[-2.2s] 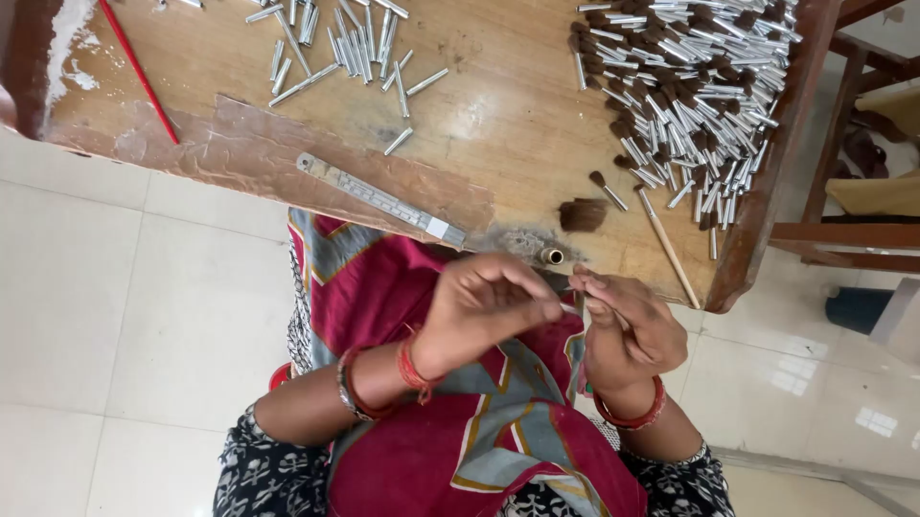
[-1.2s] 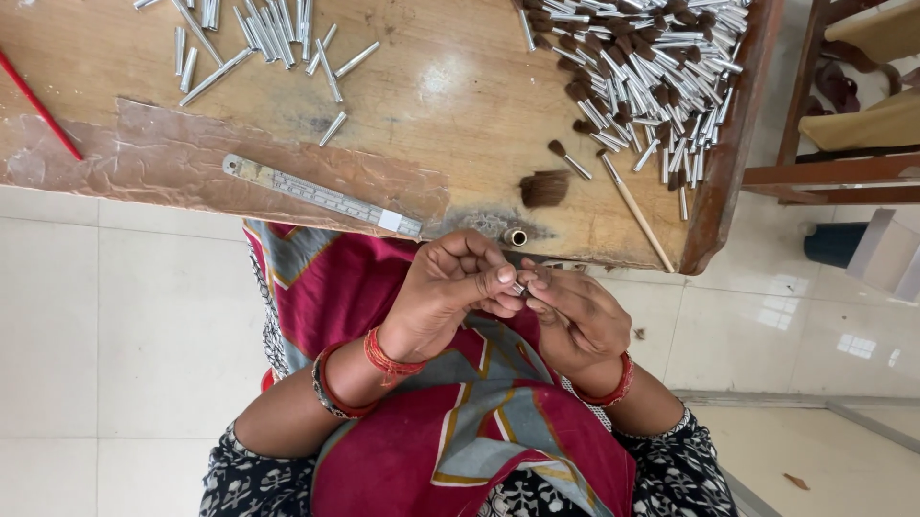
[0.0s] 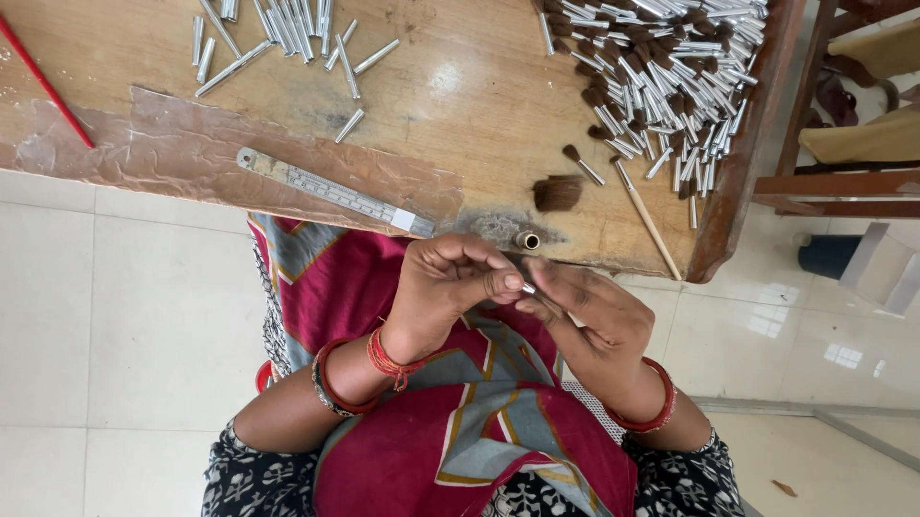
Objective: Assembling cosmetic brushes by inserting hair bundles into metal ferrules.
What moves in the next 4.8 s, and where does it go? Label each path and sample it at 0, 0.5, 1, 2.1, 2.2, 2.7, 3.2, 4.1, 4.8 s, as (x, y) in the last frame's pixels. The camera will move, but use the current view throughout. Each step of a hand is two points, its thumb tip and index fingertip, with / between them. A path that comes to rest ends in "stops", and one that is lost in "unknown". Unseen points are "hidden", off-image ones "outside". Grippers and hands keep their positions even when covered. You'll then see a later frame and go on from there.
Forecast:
silver metal ferrule: (523, 286) (527, 286) (523, 280) (493, 228) (486, 217) (501, 231) (509, 235) (560, 260) (553, 266)
small brown hair tuft: (538, 293) (544, 293) (542, 284) hidden hidden (484, 215) (495, 220) (532, 258) (539, 267)
wooden stick with metal tip: (647, 218) (647, 218) (647, 218) (651, 207) (645, 220) (572, 285) (565, 285) (655, 217) (655, 217)
left hand: (506, 277)/(505, 267) (511, 280)/(509, 270) (503, 276)/(497, 264) (492, 229)/(496, 217) (483, 220)/(492, 197) (500, 234)/(503, 220) (509, 243)/(505, 236) (531, 273)/(530, 258) (539, 285)/(540, 267)
right hand: (527, 301)/(535, 268) (536, 302)/(545, 273) (534, 314)/(562, 274) (650, 213)/(664, 186) (635, 221)/(643, 202) (558, 276)/(554, 255) (550, 275)/(546, 256) (546, 266)/(548, 251) (557, 268)/(564, 259)

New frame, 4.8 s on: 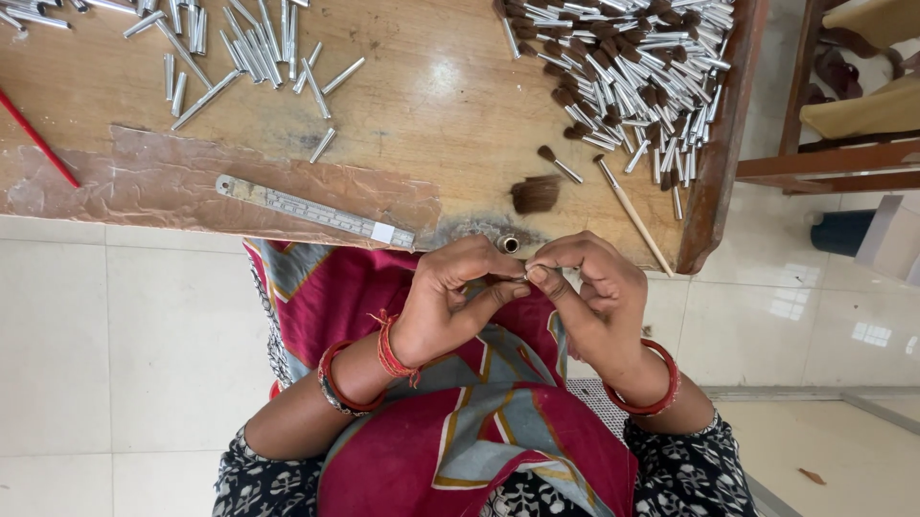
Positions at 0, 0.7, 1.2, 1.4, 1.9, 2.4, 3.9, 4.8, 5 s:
silver metal ferrule: (532, 273) (506, 284) (441, 275) (435, 267) (431, 267) (617, 152) hidden hidden hidden
small brown hair tuft: (519, 274) (502, 269) (424, 267) (418, 259) (413, 258) hidden hidden hidden hidden
large bunch of brown hair: (535, 194) (535, 194) (535, 194) (535, 194) (535, 194) (535, 194) (535, 194) (544, 222) (546, 223)
left hand: (520, 292)/(519, 275) (458, 333)/(472, 315) (371, 272)/(376, 239) (362, 272)/(376, 239) (368, 274)/(378, 242) (488, 226)/(489, 200) (511, 254)/(503, 174) (548, 220)/(540, 212) (537, 208)/(538, 204)
right hand: (536, 274)/(542, 265) (511, 292)/(511, 280) (451, 286)/(444, 267) (446, 278)/(437, 260) (442, 282)/(433, 264) (619, 167)/(624, 145) (639, 268)/(614, 170) (583, 261)/(554, 236) (579, 257)/(552, 235)

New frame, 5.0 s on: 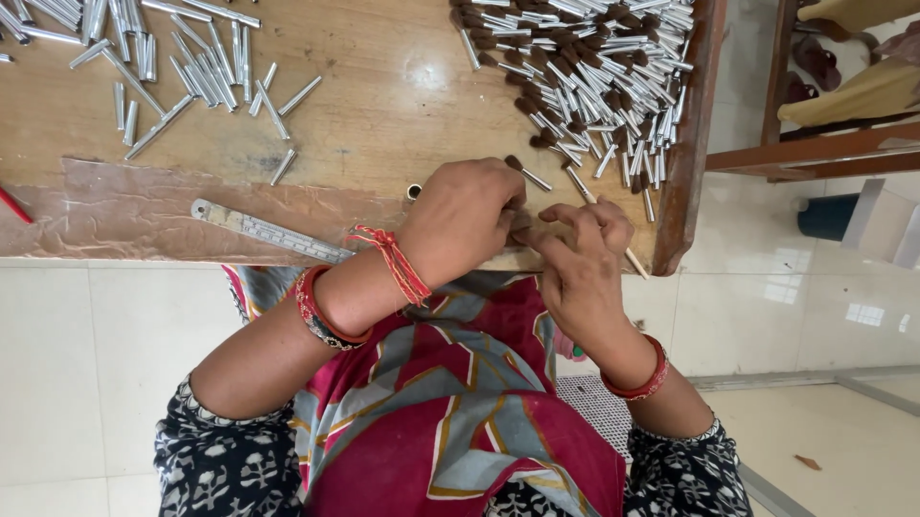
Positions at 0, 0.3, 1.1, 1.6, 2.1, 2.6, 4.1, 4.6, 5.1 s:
small brown hair tuft: hidden hidden hidden (503, 252) (484, 276) (515, 299) (470, 273) (456, 283) (448, 279)
small brass cup: (413, 191) (413, 191) (413, 191) (413, 191) (413, 191) (413, 191) (480, 272) (477, 285) (483, 278)
large bunch of brown hair: (520, 224) (514, 225) (522, 228) (505, 203) stops
left hand: (508, 210)/(509, 206) (508, 231)/(517, 200) (509, 233)/(515, 192) (504, 217)/(494, 195) (487, 294)/(483, 268) (501, 297)/(493, 299) (458, 287)/(465, 263) (462, 297)/(459, 265) (458, 292)/(456, 235)
right hand: (555, 258)/(525, 237) (527, 271)/(522, 255) (522, 270)/(519, 258) (526, 268)/(512, 249) (513, 288)/(511, 274) (504, 315)/(510, 279) (495, 280)/(493, 260) (487, 308)/(489, 270) (482, 291)/(483, 259)

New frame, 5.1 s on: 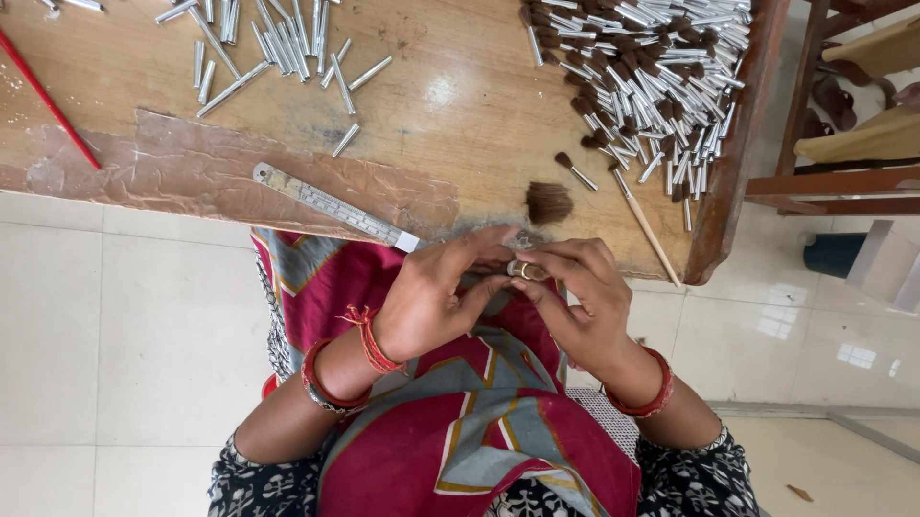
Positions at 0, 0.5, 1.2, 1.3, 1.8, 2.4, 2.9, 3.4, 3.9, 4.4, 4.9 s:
silver metal ferrule: (345, 139) (345, 139) (345, 139) (345, 139) (345, 139) (345, 139) (345, 139) (345, 139) (345, 139) (345, 139) (488, 248)
small brown hair tuft: (493, 267) (520, 246) (524, 249) (524, 247) (526, 243) (524, 251) (533, 290) (534, 284) (520, 295) (539, 285) (531, 292)
small brass cup: (526, 270) (520, 246) (524, 249) (524, 247) (526, 243) (525, 250) (519, 243) stops
left hand: (499, 281)/(510, 224) (498, 268)/(497, 237) (523, 267)/(508, 233) (523, 267)/(509, 233) (515, 258)/(509, 237) (514, 266)/(511, 240) (517, 291)/(530, 294) (505, 285)/(508, 286) (514, 302)/(513, 302) (419, 196)/(414, 191) (475, 254)/(477, 239)
right hand: (520, 284)/(528, 252) (521, 259)/(523, 234) (532, 262)/(525, 232) (532, 264)/(526, 234) (531, 273)/(530, 227) (529, 249)/(527, 237) (551, 292)/(549, 283) (574, 284)/(567, 272) (537, 310)/(527, 285) (553, 289)/(544, 275) (552, 296)/(546, 283)

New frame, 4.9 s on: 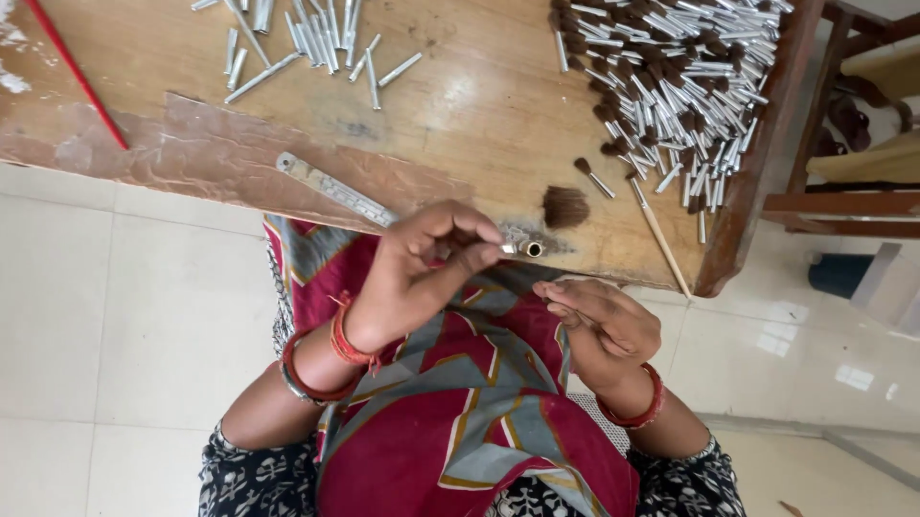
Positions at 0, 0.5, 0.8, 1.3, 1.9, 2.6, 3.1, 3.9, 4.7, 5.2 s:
silver metal ferrule: (503, 248) (538, 298) (537, 304) (530, 283) (534, 291) (536, 292) (536, 288) (523, 265) (515, 241) (519, 243)
small brown hair tuft: (542, 294) (549, 303) (545, 309) (543, 289) (548, 298) (553, 298) (554, 292) hidden (498, 222) (505, 223)
wooden stick with metal tip: (660, 236) (660, 236) (660, 236) (660, 236) (660, 236) (660, 236) (660, 236) (660, 236) (584, 299) (584, 303)
left hand: (490, 254)/(493, 239) (523, 288)/(521, 280) (522, 290)/(523, 287) (512, 275)/(508, 265) (515, 284)/(512, 274) (516, 285)/(514, 277) (515, 289)/(511, 275) (520, 272)/(526, 251) (510, 248)/(505, 231) (514, 253)/(507, 232)
right hand: (563, 299)/(558, 286) (557, 305)/(563, 291) (554, 308)/(560, 295) (553, 301)/(547, 277) (551, 310)/(545, 279) (564, 311)/(563, 284) (536, 324)/(559, 284) (579, 268)/(598, 245) (571, 292)/(572, 274) (573, 292)/(574, 274)

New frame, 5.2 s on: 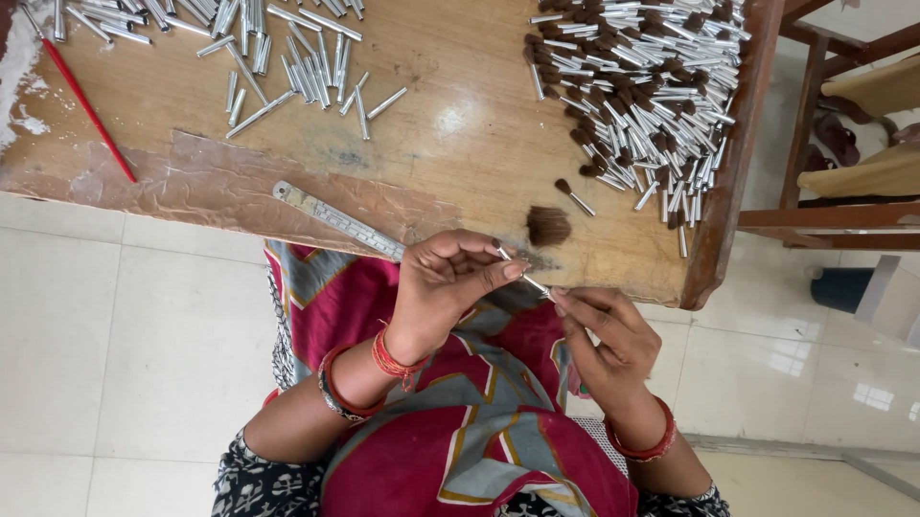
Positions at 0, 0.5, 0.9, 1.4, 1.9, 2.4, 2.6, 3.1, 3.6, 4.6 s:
silver metal ferrule: (510, 261) (543, 275) (542, 285) (561, 284) (536, 292) (467, 288) (458, 282) (457, 282) (645, 186) hidden
small brown hair tuft: (496, 243) (524, 273) (528, 273) (533, 274) (538, 275) (449, 280) (442, 274) (441, 273) hidden hidden
wooden stick with metal tip: (575, 317) (642, 249) stops
large bunch of brown hair: (548, 225) (548, 225) (548, 225) (548, 225) (548, 225) (548, 225) (548, 225) (548, 225) (548, 225) (559, 241)
left hand: (506, 270)/(498, 250) (525, 294)/(521, 275) (530, 304)/(527, 287) (533, 310)/(532, 289) (511, 356)/(521, 345) (405, 284)/(412, 251) (395, 283)/(410, 251) (410, 285)/(419, 253) (523, 230)/(527, 209) (552, 241)/(563, 218)
right hand: (565, 308)/(564, 290) (564, 281)/(570, 264) (539, 292)/(540, 282) (549, 292)/(549, 283) (536, 302)/(541, 293) (478, 299)/(472, 283) (470, 295)/(463, 276) (466, 296)/(461, 278) (643, 193)/(650, 176) (565, 276)/(563, 257)

